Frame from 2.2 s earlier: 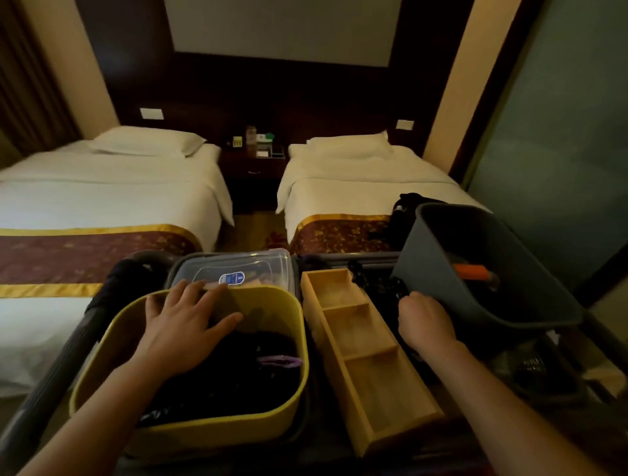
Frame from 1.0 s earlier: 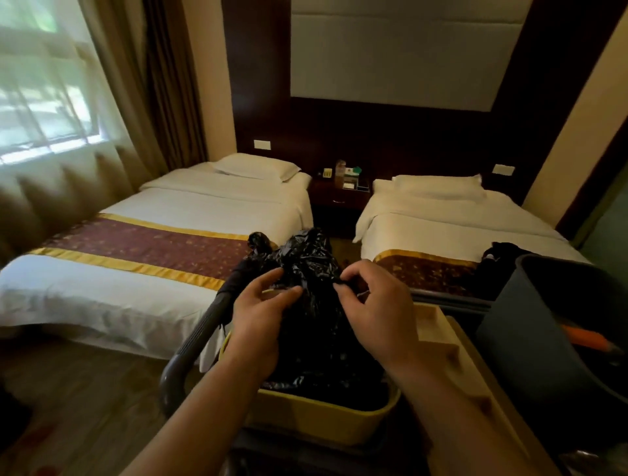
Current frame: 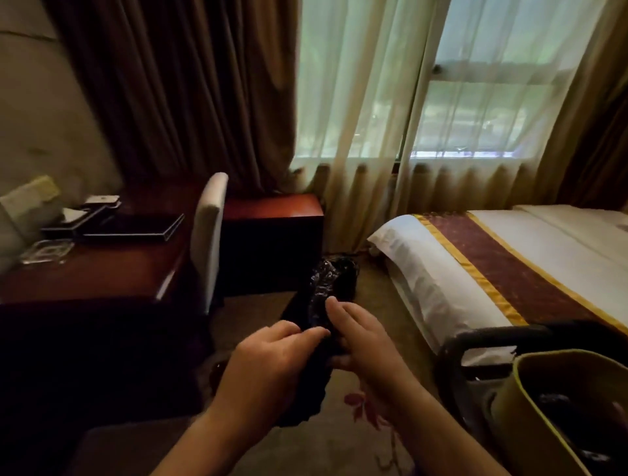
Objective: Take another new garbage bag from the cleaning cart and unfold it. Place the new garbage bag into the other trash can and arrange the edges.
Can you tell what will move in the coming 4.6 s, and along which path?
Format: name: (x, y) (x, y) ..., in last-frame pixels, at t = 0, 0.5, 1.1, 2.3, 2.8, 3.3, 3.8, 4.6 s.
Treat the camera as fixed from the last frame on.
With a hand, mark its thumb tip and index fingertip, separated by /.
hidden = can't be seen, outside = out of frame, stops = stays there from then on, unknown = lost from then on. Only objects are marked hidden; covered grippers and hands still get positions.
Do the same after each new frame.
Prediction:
black plastic garbage bag: (312, 339) (116, 397) (24, 445) outside hidden hidden hidden hidden
left hand: (320, 358)/(327, 330) (111, 382)/(80, 345) outside unknown
right hand: (322, 306)/(313, 317) (149, 347)/(140, 335) (127, 337)/(114, 334) outside unknown

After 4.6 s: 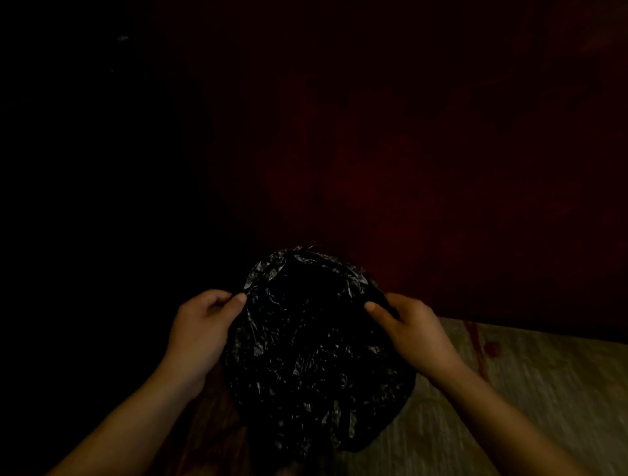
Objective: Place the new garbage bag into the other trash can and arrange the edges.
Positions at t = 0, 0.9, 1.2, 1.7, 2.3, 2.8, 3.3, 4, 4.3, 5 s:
black plastic garbage bag: (316, 353) (318, 375) (312, 371) (315, 375) (306, 365) (311, 378) (315, 372) (317, 354) (315, 349) (312, 380)
left hand: (244, 296)/(248, 307) (270, 323)/(272, 338) (252, 313)/(249, 307) (269, 331)/(258, 299) (227, 322)/(235, 319) (275, 394)/(246, 326) (280, 450)/(258, 335) (280, 357)/(253, 310) (284, 367)/(256, 311) (293, 371)/(280, 303)
right hand: (370, 303)/(383, 327) (360, 329)/(364, 335) (359, 324)/(368, 296) (373, 318)/(370, 315) (371, 312)/(366, 308) (383, 357)/(376, 359) (385, 399)/(378, 376) (305, 400)/(283, 367) (299, 391)/(281, 368) (336, 333)/(322, 301)

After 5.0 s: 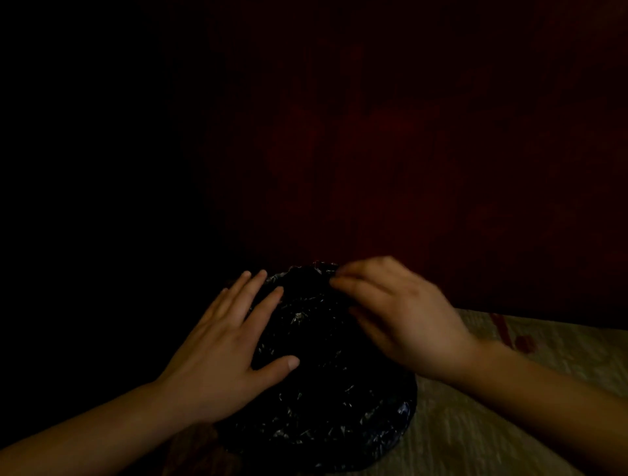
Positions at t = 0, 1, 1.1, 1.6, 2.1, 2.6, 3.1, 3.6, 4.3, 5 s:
black plastic garbage bag: (319, 371) (323, 376) (324, 376) (328, 366) (321, 358) (321, 356) (323, 357) (324, 360) (318, 357) (320, 355)
left hand: (294, 359)/(278, 278) (299, 458)/(281, 322) (298, 459)/(280, 323) (296, 461)/(279, 324) (300, 459)/(282, 327) (297, 455)/(281, 328) (295, 456)/(278, 327) (293, 459)/(286, 330) (297, 435)/(278, 328) (294, 433)/(277, 333)
right hand: (348, 312)/(330, 272) (406, 426)/(396, 405) (418, 431)/(404, 417) (430, 423)/(433, 431) (393, 384)/(398, 390) (409, 390)/(392, 402) (405, 424)/(398, 395) (416, 394)/(407, 401) (394, 389)/(397, 386) (398, 385)/(401, 389)

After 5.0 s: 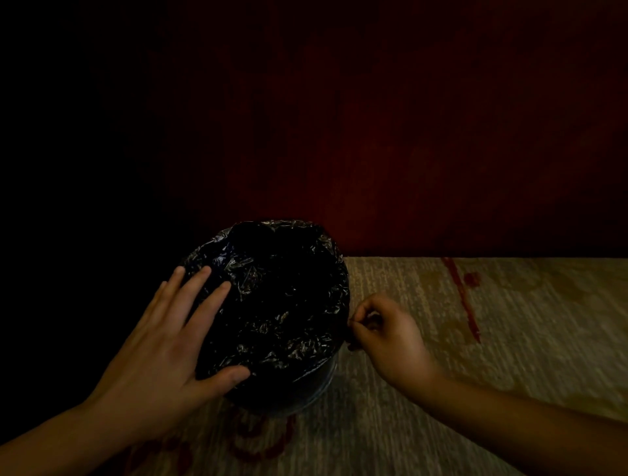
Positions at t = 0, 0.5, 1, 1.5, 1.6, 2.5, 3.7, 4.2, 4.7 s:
right hand: (354, 321)/(356, 323) (352, 333)/(353, 315) (352, 328)/(349, 310) (367, 321)/(362, 325) (359, 319)/(355, 326) (346, 304)/(346, 310) (349, 309)/(346, 312) (352, 314)/(343, 317) (342, 322)/(344, 319)

